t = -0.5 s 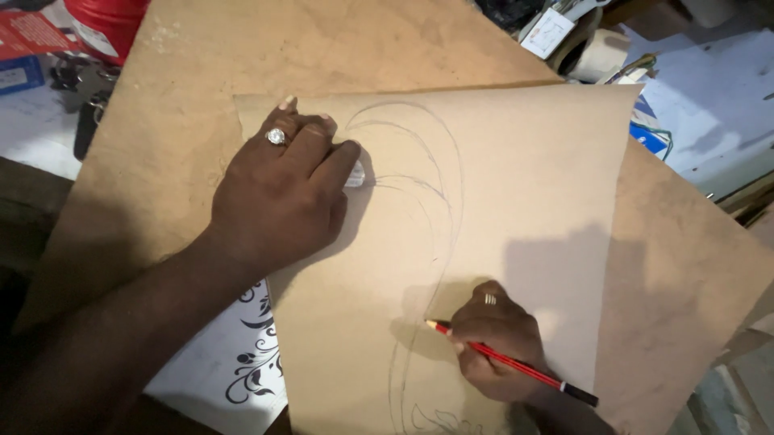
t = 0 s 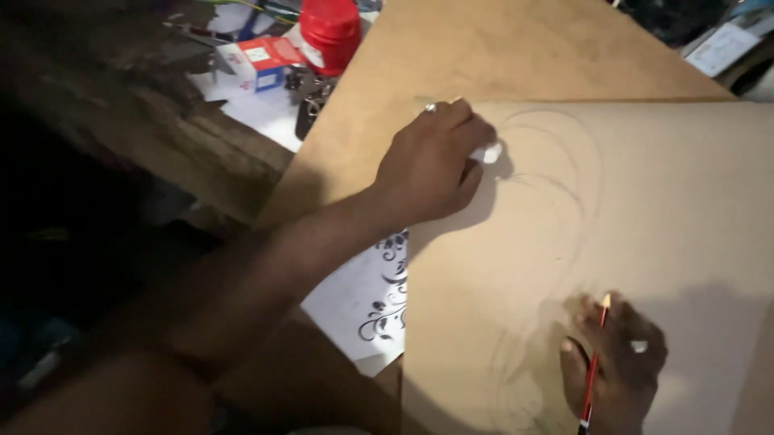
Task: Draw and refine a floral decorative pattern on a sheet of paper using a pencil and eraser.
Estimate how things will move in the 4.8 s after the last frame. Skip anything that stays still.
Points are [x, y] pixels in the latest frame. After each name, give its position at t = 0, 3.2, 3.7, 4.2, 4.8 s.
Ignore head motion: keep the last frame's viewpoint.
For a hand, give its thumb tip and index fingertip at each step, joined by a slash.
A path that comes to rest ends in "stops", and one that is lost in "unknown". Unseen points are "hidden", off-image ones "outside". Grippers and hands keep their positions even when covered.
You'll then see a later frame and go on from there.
red pencil with black end: [594, 365] hidden [707, 257] [726, 265] [732, 251]
large beige drawing sheet: [593, 320] hidden [613, 314] [656, 329] [656, 329]
white sheet with black floral print: [369, 296] [332, 289] [284, 232] [339, 106] [638, 167]
small white eraser: [487, 153] hidden hidden hidden [500, 165]
left hand: [469, 162]/[487, 138] [306, 289]/[288, 219] [195, 148]/[188, 102] [247, 84]/[251, 70] [542, 159]/[521, 159]

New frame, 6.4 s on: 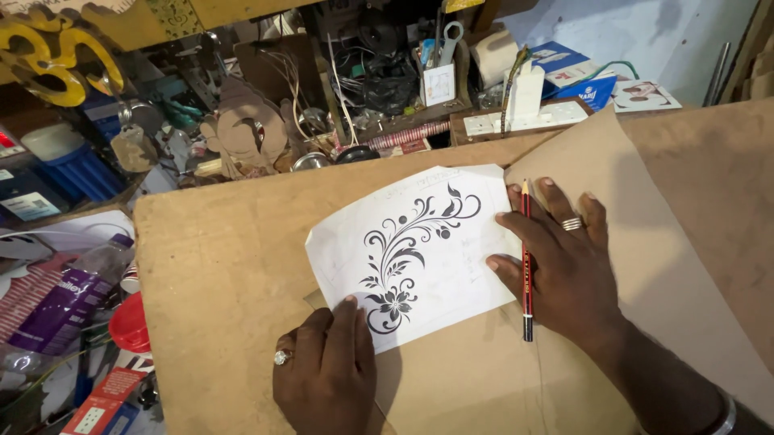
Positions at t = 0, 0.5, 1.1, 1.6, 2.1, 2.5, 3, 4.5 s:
red pencil with black end: [526, 260] [521, 256] [556, 271] [561, 310] [583, 260] [610, 267] [566, 350] [348, 426]
large beige drawing sheet: [562, 350] [562, 350] [565, 346] [578, 346] [593, 337] [545, 346] [526, 397] [436, 381]
white sheet with black floral print: [414, 255] [406, 250] [391, 236] [382, 229] [371, 223] [380, 212] [389, 217] [405, 172]
left hand: [359, 309]/[346, 298] [420, 251]/[422, 219] [408, 237]/[392, 191] [426, 251]/[384, 183] [413, 234]/[364, 186] [424, 223]/[373, 173] [428, 246]/[392, 180] [443, 209]/[411, 152]
right hand: [491, 261]/[502, 219] [487, 260]/[497, 215] [521, 257]/[534, 223] [520, 330]/[526, 272] [543, 277]/[559, 221] [570, 255]/[621, 224] [518, 353]/[544, 279] outside/[434, 413]

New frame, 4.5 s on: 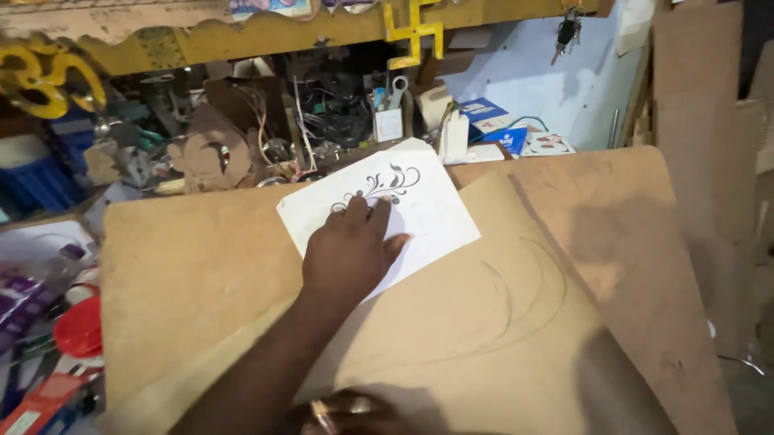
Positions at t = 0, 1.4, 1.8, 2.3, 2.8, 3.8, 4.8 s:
red pencil with black end: [325, 421] [565, 288] [544, 280] [563, 292] [561, 290] [555, 284] [554, 286]
large beige drawing sheet: [393, 362] [339, 382] stops
white sheet with black floral print: [379, 215] [367, 233] [363, 239] [361, 235] stops
left hand: [406, 243]/[383, 201] [412, 264]/[385, 226] [410, 267]/[383, 231] [408, 261]/[377, 227] [406, 260]/[376, 226] stops
right hand: outside/[396, 408] [522, 270]/[505, 255] [502, 269]/[500, 263] [517, 279]/[515, 271] [516, 277]/[513, 272] stops

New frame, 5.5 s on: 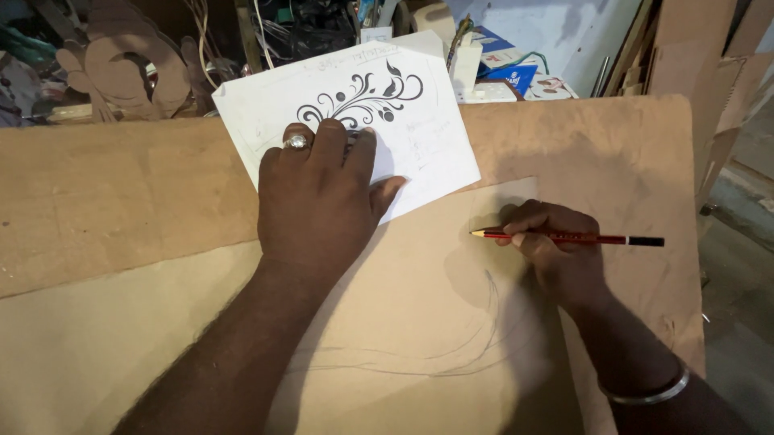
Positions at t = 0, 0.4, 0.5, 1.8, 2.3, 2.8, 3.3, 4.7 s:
red pencil with black end: [567, 238] [571, 236] [574, 234] [576, 229] [581, 229] [574, 233] [564, 234] [561, 228]
right hand: [522, 235]/[514, 234] [530, 243]/[521, 241] [528, 245]/[523, 242] [532, 245]/[525, 241] [530, 245]/[528, 244] [525, 242]/[520, 240] [519, 225]/[512, 219] [517, 211]/[512, 204]

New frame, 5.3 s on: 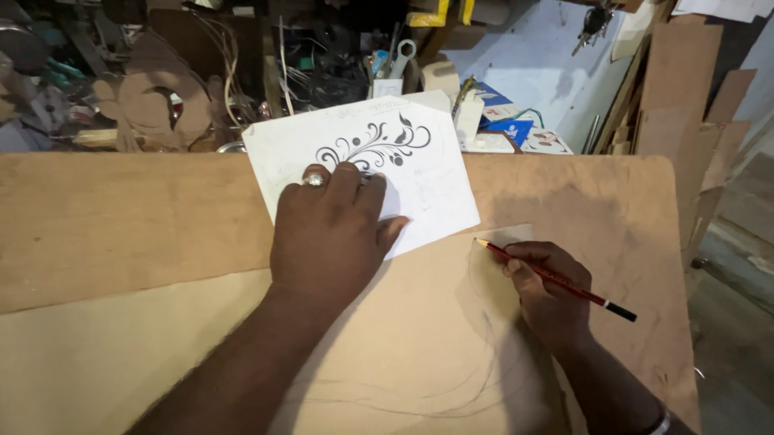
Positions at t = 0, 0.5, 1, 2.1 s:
right hand: [513, 261]/[511, 254] [510, 258]/[510, 251] [509, 262]/[506, 256] [519, 294]/[510, 288]

